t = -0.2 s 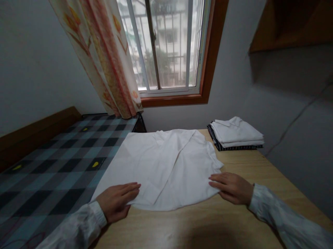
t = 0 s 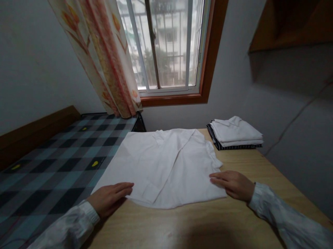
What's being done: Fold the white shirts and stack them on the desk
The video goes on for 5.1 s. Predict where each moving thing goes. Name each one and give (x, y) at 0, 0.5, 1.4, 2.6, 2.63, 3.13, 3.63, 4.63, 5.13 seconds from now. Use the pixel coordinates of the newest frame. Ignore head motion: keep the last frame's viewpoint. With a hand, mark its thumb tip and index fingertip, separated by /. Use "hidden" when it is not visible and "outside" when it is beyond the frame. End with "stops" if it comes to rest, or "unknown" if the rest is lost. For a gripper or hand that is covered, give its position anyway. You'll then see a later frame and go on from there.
white shirt: (162, 167) (163, 161) (164, 152) (166, 151) (167, 151) (167, 152) (167, 155) (168, 154) (168, 157)
left hand: (122, 198)/(133, 193) (111, 198)/(116, 188) (120, 160)/(117, 162) (150, 154)/(147, 156) (149, 154)/(147, 157) (138, 157)/(131, 161) unknown
right hand: (224, 185)/(210, 181) (218, 174)/(212, 172) (208, 147)/(206, 147) (204, 147)/(205, 149) (204, 146)/(206, 148) (206, 151)/(209, 152) (210, 153)/(211, 151) (197, 165)/(197, 153) (204, 170)/(202, 157)

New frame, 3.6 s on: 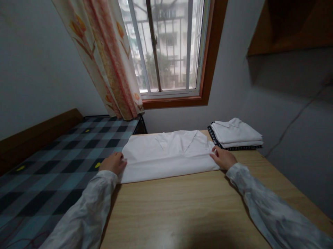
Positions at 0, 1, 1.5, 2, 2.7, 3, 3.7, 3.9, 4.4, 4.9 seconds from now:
white shirt: (169, 156) (170, 155) (170, 158) (173, 159) (176, 160) (174, 161) (172, 161) (173, 163) stops
right hand: (211, 153)/(212, 152) (199, 166)/(198, 154) (205, 171)/(204, 158) (206, 147)/(206, 146) (201, 133)/(200, 132) (200, 131)/(200, 130) (208, 138)/(209, 138) (212, 146)/(208, 146) (206, 153)/(201, 148) (208, 151)/(202, 147)

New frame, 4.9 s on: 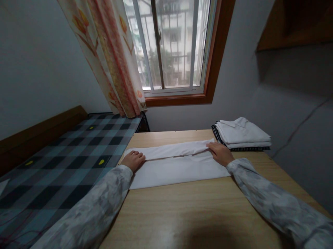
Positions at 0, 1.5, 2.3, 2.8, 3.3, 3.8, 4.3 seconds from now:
left hand: (144, 159)/(144, 162) (130, 149)/(128, 151) (134, 141)/(136, 144) (140, 143)/(138, 143) unknown
right hand: (212, 150)/(206, 147) (187, 154)/(187, 145) (189, 147)/(190, 148) (192, 145)/(193, 147) (191, 148)/(191, 144) (208, 154)/(209, 144) (216, 152)/(215, 150)

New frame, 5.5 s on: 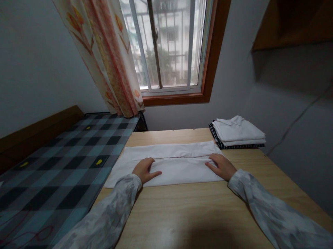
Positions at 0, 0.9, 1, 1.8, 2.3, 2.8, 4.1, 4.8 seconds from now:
left hand: (160, 172)/(155, 164) (155, 163)/(147, 164) (153, 163)/(144, 166) (122, 157)/(118, 160) (142, 155)/(144, 156) (140, 159)/(142, 158) (159, 148)/(161, 142) (143, 149)/(142, 150)
right hand: (206, 163)/(209, 163) (208, 157)/(212, 158) (209, 158)/(213, 159) (212, 156)/(218, 152) (205, 149)/(202, 147) (207, 147)/(204, 147) (182, 145)/(180, 141) (176, 155)/(180, 142)

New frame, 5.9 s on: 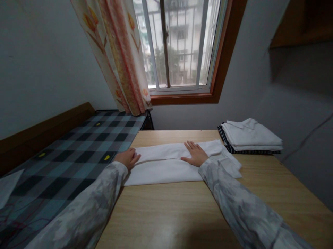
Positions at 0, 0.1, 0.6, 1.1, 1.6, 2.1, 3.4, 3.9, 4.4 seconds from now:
left hand: (139, 156)/(136, 156) (140, 154)/(135, 154) (158, 161)/(159, 150) (154, 159)/(158, 150) (174, 159)/(175, 147) (158, 155)/(156, 145) (134, 154)/(125, 157) unknown
right hand: (181, 158)/(185, 143) (181, 159)/(184, 144) (183, 159)/(181, 156) (185, 159)/(183, 161) (187, 153)/(191, 142) (206, 151)/(211, 142) (194, 160)/(196, 148) (192, 160)/(193, 147) (168, 171)/(168, 156)

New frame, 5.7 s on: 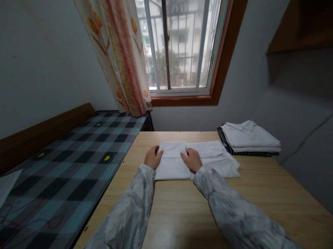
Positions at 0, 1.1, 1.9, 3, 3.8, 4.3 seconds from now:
white shirt: (193, 160) (196, 160) (196, 158) (197, 153) stops
left hand: (162, 151)/(160, 146) (161, 150)/(159, 149) (166, 157)/(164, 157) (199, 141)/(194, 140) (192, 171)/(193, 150) (193, 155)/(192, 146)
right hand: (182, 153)/(184, 156) (177, 165)/(178, 151) (181, 165)/(181, 151) (211, 152)/(203, 150) (209, 150)/(212, 142) (212, 152)/(213, 142)

